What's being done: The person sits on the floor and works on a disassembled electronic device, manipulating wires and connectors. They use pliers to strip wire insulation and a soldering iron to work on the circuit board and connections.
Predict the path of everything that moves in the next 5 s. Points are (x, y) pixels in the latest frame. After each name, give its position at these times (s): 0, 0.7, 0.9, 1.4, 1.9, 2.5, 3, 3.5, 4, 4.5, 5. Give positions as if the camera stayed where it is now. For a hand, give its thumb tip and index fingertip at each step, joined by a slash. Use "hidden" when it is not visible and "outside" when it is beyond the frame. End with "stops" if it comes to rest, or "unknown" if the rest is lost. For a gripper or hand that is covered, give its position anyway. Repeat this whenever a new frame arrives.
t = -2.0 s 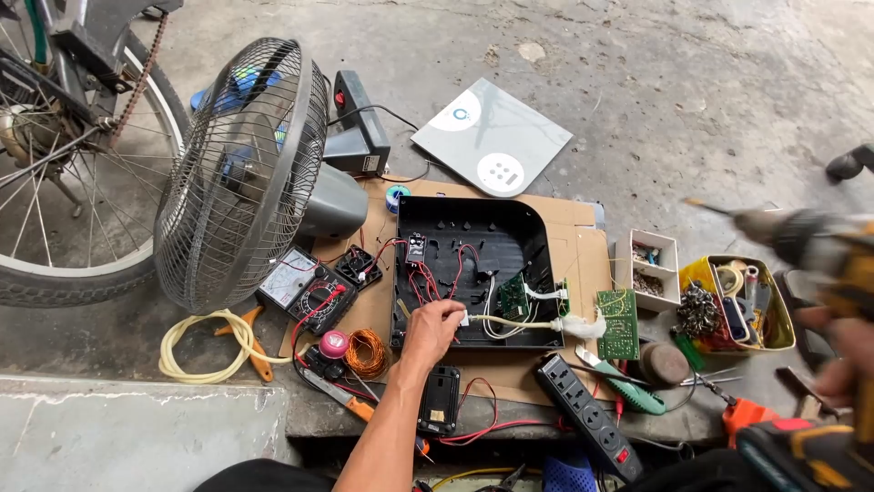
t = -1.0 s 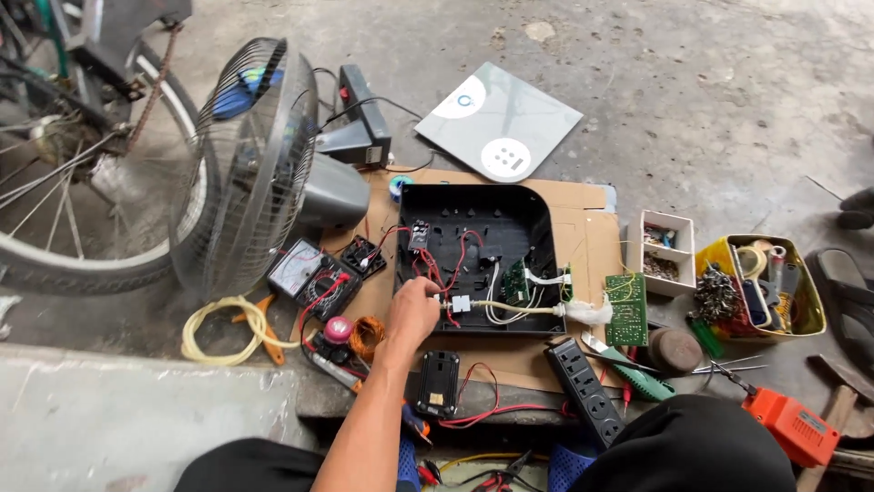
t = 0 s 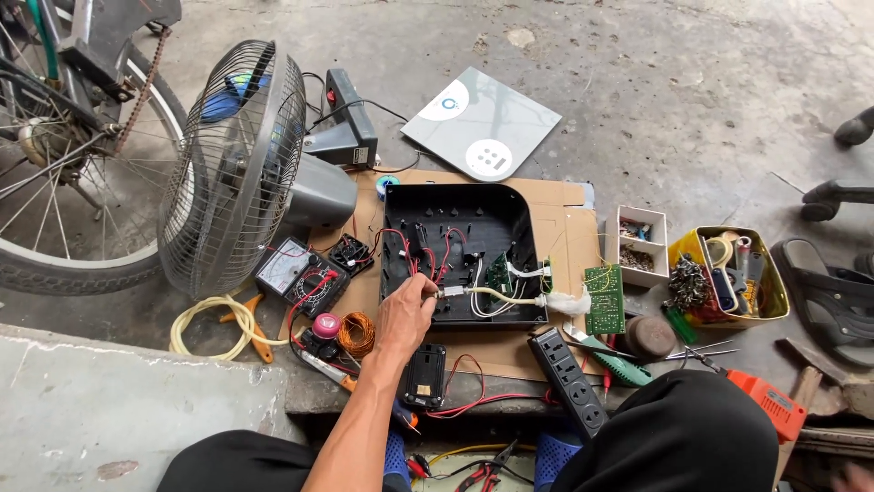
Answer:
small white valve with yellowish tubing: (452, 291) (452, 283) (451, 283) (452, 284) (447, 293) (445, 286) (439, 290) (450, 297) (453, 299) (449, 300) (456, 308)
left hand: (431, 302)/(434, 294) (503, 311)/(513, 298) (525, 313)/(529, 299) (530, 310)/(524, 310) (530, 305)/(530, 310) (453, 320)/(456, 307) (413, 319)/(415, 306) (442, 307)/(438, 298) (440, 303)/(441, 299) (435, 291)/(440, 292) (409, 291)/(394, 278)
right hand: (833, 419)/(840, 412) (548, 308)/(551, 304) (542, 311)/(545, 311) (540, 310)/(539, 314) (535, 311)/(532, 313) (505, 297)/(506, 281) (448, 296)/(451, 292) (454, 309)/(458, 297) (450, 314)/(458, 304) (450, 320)/(454, 302) (451, 325)/(449, 299)

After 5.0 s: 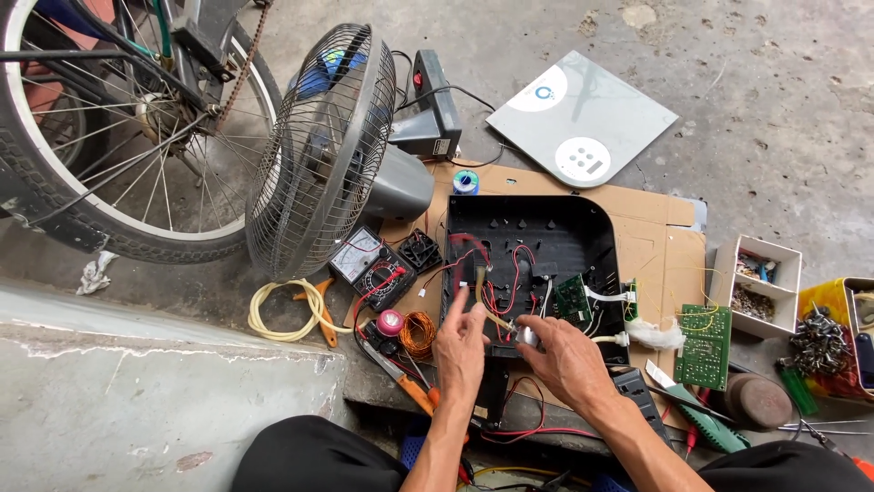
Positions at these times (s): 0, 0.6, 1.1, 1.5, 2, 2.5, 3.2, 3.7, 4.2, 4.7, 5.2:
left hand: (478, 308)/(462, 288) (523, 325)/(528, 321) (513, 331)/(522, 333) (520, 332)/(518, 323) (514, 333)/(519, 321) (515, 334)/(520, 326) (513, 331)/(519, 339) (516, 327)/(517, 341) (516, 323)/(516, 338) (519, 317)/(520, 322) (525, 335)/(525, 328)
right hand: (518, 348)/(519, 319) (536, 347)/(525, 321) (531, 345)/(532, 320) (523, 341)/(531, 321) (524, 342)/(530, 319) (527, 343)/(525, 322) (523, 356)/(521, 335) (525, 353)/(528, 346) (526, 348)/(531, 335) (522, 343)/(526, 316) (526, 347)/(526, 321)

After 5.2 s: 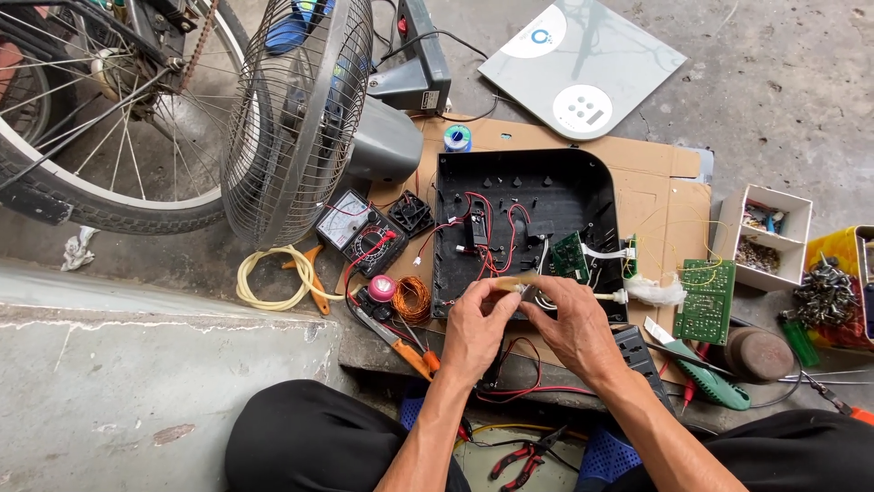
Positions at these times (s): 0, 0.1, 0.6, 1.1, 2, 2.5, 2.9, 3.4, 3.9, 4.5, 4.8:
small white valve with yellowish tubing: (526, 291) (532, 296) (544, 315) (539, 316) (538, 308) (533, 318) stops
left hand: (517, 295)/(517, 287) (522, 305)/(521, 294) (536, 336)/(546, 324) (490, 307)/(495, 299) (520, 315)/(532, 329) (524, 329)/(526, 320) (510, 323)/(515, 317) (512, 322)/(515, 323) (518, 343)/(514, 340) (511, 351)/(509, 345) (515, 345)/(511, 347)
right hand: (519, 307)/(519, 280) (529, 315)/(533, 276) (536, 358)/(535, 364) (528, 363)/(525, 359) (524, 354)/(513, 345) (536, 310)/(529, 323) (533, 314)/(525, 314) (531, 313)/(527, 319) (528, 312)/(523, 317) (509, 313)/(502, 326) (513, 309)/(499, 319)

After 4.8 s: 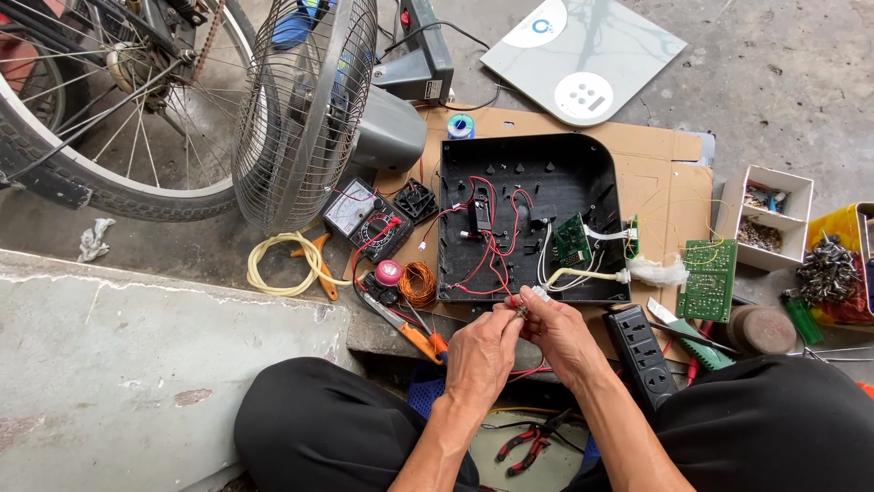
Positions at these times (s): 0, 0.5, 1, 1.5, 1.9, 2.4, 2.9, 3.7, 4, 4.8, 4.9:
small white valve with yellowish tubing: (535, 295) (531, 293) (535, 289) (545, 296) (534, 285) (529, 285) (540, 289) (540, 283) (541, 284) (550, 286) (551, 287)
green utility knife: (695, 343) (695, 343) (695, 343) (695, 343) (695, 343) (695, 343) (710, 341) (847, 473) outside (809, 425) (809, 418)
left hand: (521, 321)/(518, 323) (522, 313)/(521, 347) (523, 312)/(536, 314) (541, 318)/(547, 317) (525, 305)/(539, 309) (520, 297)/(525, 308) (538, 308)/(539, 312) (537, 302)/(540, 303) (538, 303)/(541, 304) (546, 310)/(551, 307) (549, 310)/(555, 309)
right hand: (520, 287)/(505, 298) (529, 285)/(510, 298) (534, 293)/(535, 322) (540, 312)/(528, 323) (576, 327)/(584, 302) (821, 411)/(808, 396) (747, 373)/(743, 359) outside outside (821, 426)/(787, 427) (819, 424)/(793, 428)

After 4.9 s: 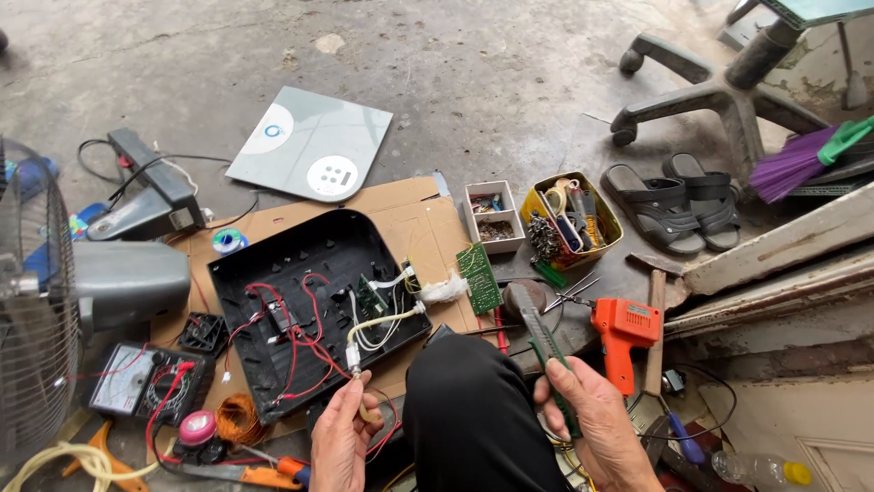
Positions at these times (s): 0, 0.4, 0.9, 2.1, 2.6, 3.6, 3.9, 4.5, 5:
green utility knife: (549, 358) (540, 364) (380, 408) (377, 407) (368, 402) (370, 402) (367, 397) stops
left hand: (357, 380)/(369, 373) (352, 388)/(363, 375) (358, 389)/(361, 376) (355, 392)/(370, 384) (347, 392)/(366, 403) (348, 393)/(362, 387) (346, 393)/(362, 396) stops
right hand: (550, 361)/(543, 372) (516, 395)/(503, 339) (377, 402)/(368, 373) (370, 404)/(357, 372) (359, 402)/(352, 381) (360, 402)/(356, 376) (363, 400)/(365, 356) (359, 397)/(355, 356) (358, 392)/(352, 364)

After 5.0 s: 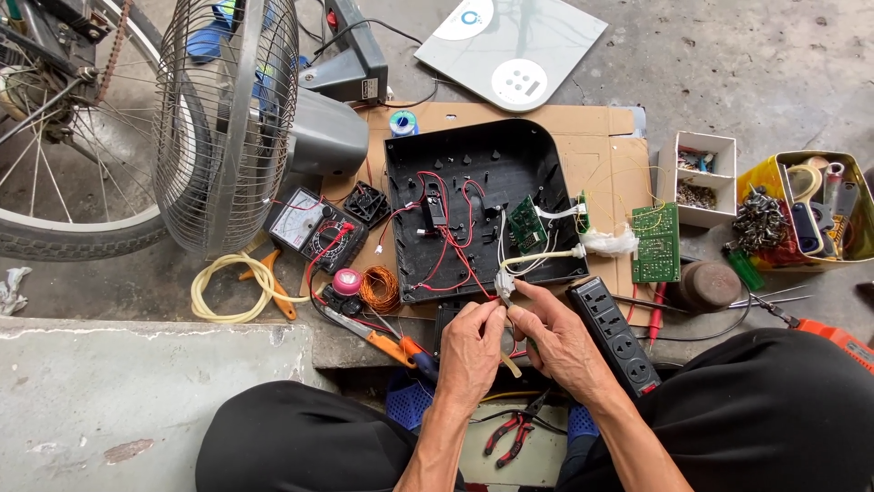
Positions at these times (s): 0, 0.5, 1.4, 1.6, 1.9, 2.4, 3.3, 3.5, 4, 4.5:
small white valve with yellowish tubing: (504, 283) (503, 279) (501, 281) (494, 279) (499, 280) (505, 283) (512, 276) (512, 267) stops
green utility knife: (513, 314) (507, 307) (538, 347) (552, 321) (568, 309) (639, 252) stops
left hand: (500, 309)/(509, 319) (499, 302)/(501, 333) (495, 308)/(509, 310) (490, 305)/(504, 303) (502, 306)/(506, 308) (512, 316)/(509, 323) (507, 269)/(513, 279) (511, 270)/(520, 277) (524, 263)/(519, 270) (514, 259)/(516, 269)
right hand: (515, 310)/(508, 281) (507, 314)/(507, 278) (508, 299)/(508, 311) (531, 316)/(530, 327) (543, 309)/(569, 286) (526, 291)/(519, 314) (506, 299)/(486, 306) (510, 290)/(492, 307) (520, 292)/(533, 308) (517, 291)/(515, 314)

